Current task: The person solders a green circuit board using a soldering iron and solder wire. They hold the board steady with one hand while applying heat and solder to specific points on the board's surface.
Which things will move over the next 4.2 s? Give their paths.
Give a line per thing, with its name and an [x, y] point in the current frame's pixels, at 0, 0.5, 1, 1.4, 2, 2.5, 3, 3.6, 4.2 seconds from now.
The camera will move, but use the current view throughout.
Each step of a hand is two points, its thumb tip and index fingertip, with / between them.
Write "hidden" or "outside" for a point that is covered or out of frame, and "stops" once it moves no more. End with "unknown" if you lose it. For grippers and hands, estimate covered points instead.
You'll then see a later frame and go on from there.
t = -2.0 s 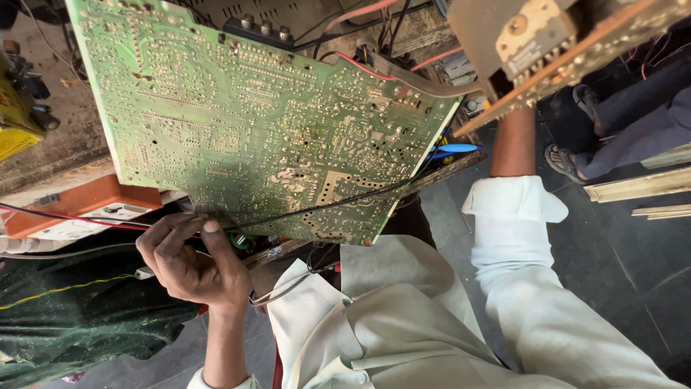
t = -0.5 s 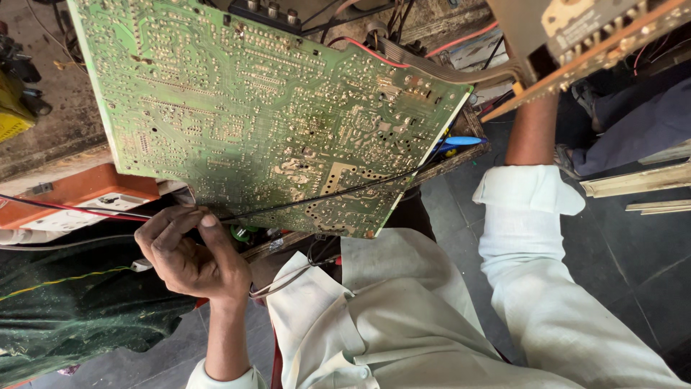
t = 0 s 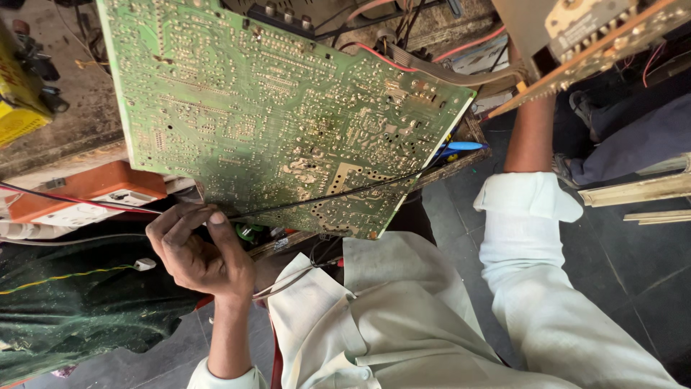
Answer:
small brush with a pale handle: hidden hidden [473, 111] [316, 105] [295, 86] [306, 96] [281, 85] [264, 81] [267, 84]
left hand: [212, 213]/[205, 210] [215, 207]/[207, 208] [225, 201]/[214, 199] [236, 205]/[223, 200] stops

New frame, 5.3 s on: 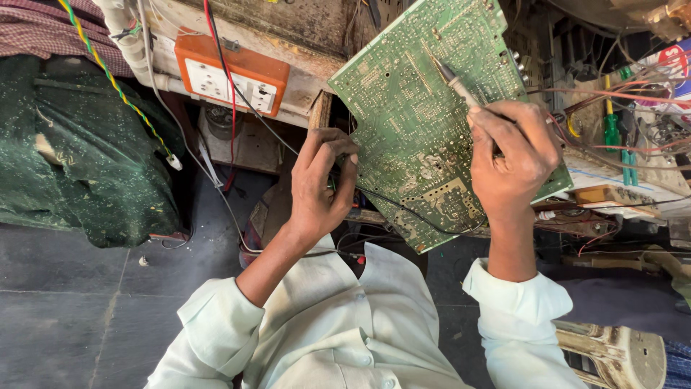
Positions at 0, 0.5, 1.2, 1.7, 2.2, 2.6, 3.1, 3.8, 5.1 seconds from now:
small brush with a pale handle: [464, 93] [461, 89] [472, 126] [479, 117] [482, 123] [483, 124] [478, 117] [475, 125] [442, 92]
right hand: [473, 120]/[474, 113] [468, 111]/[469, 113] [475, 147]/[471, 149] [485, 134]/[483, 137] [491, 139]/[486, 142] [490, 139]/[485, 141] [483, 133]/[484, 135] [485, 143]/[483, 147] [452, 115]/[457, 96]

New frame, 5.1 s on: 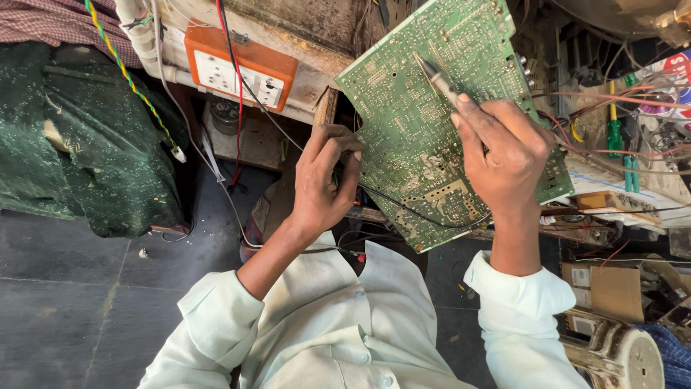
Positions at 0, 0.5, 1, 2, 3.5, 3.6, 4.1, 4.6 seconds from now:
small brush with a pale handle: [448, 92] [460, 92] [464, 90] [487, 108] [475, 96] [483, 95] [488, 104] [487, 105]
right hand: [457, 116]/[463, 97] [473, 110]/[480, 100] [479, 111]/[486, 102] [496, 128]/[506, 119] [490, 113]/[499, 106] [496, 111]/[505, 103] [502, 122]/[509, 115] [500, 124]/[510, 114]

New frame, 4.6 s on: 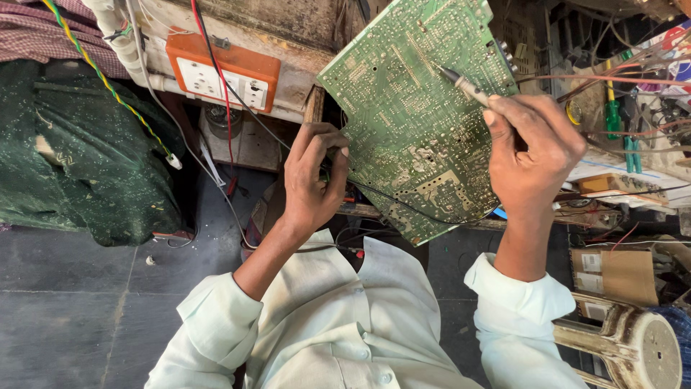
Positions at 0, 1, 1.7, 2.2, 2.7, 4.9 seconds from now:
small brush with a pale handle: [473, 92] [480, 93] [453, 105] [448, 101] [463, 107] hidden
left hand: [341, 150]/[342, 142] [342, 148]/[344, 140] [343, 150]/[344, 141] [343, 148]/[344, 140] [343, 148]/[345, 140] [273, 141]/[262, 118]
right hand: [488, 111]/[497, 100] [497, 110]/[507, 101] [474, 114]/[480, 109] [463, 106]/[471, 102] [483, 117]/[489, 111] unknown

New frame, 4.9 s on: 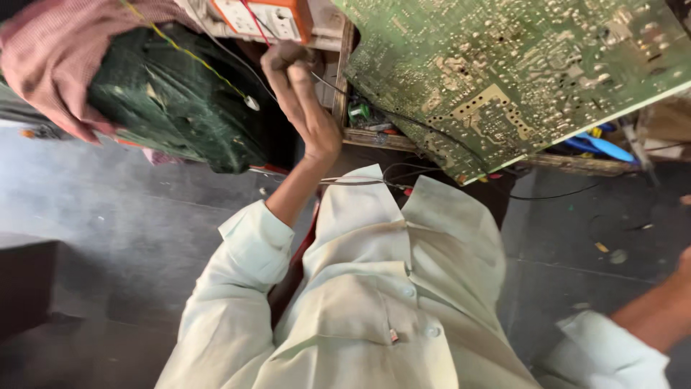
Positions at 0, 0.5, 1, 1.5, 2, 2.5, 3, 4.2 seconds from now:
green spool of solder wire: [358, 111] [358, 111] [358, 111] [358, 111] [358, 111] hidden hidden [296, 96]
left hand: [298, 72]/[294, 51] [363, 142]/[360, 122] [371, 154]/[361, 130] [379, 149]/[358, 135] [363, 131]/[358, 121] [389, 154]/[374, 126] [370, 144]/[366, 125] [316, 100]/[309, 90]

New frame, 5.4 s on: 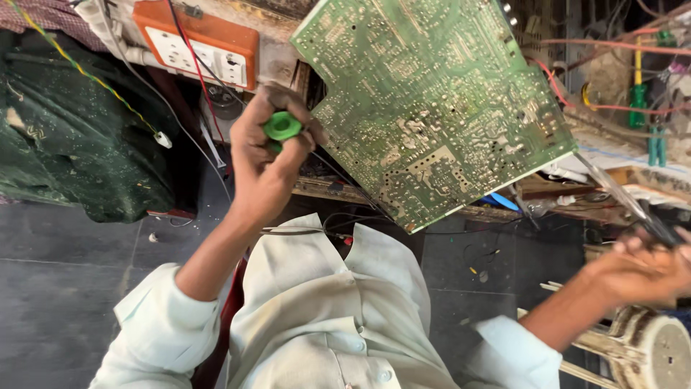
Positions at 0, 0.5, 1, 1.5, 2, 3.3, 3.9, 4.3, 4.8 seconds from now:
soldering iron with a black handle: [637, 212] [538, 130] [526, 114] [532, 113] [531, 113] [529, 117] [532, 119] [534, 116] [525, 118]
green spool of solder wire: [282, 126] [318, 98] [315, 109] [313, 104] [314, 103] [313, 102] [316, 102] [323, 106] [364, 148]
left hand: [300, 129]/[302, 122] [333, 100]/[325, 90] [336, 102]/[323, 93] [332, 96]/[319, 90] [332, 94]/[320, 92] [333, 93]/[320, 88] [339, 89]/[324, 85] [351, 89]/[329, 83] [402, 141]/[380, 138]
right hand: [678, 245]/[678, 229] [582, 166]/[596, 146] [568, 144]/[575, 126] [572, 143]/[582, 127] [566, 148]/[583, 126] [567, 153]/[581, 124] [575, 153]/[589, 126] [577, 151]/[590, 126] [550, 189]/[569, 141]

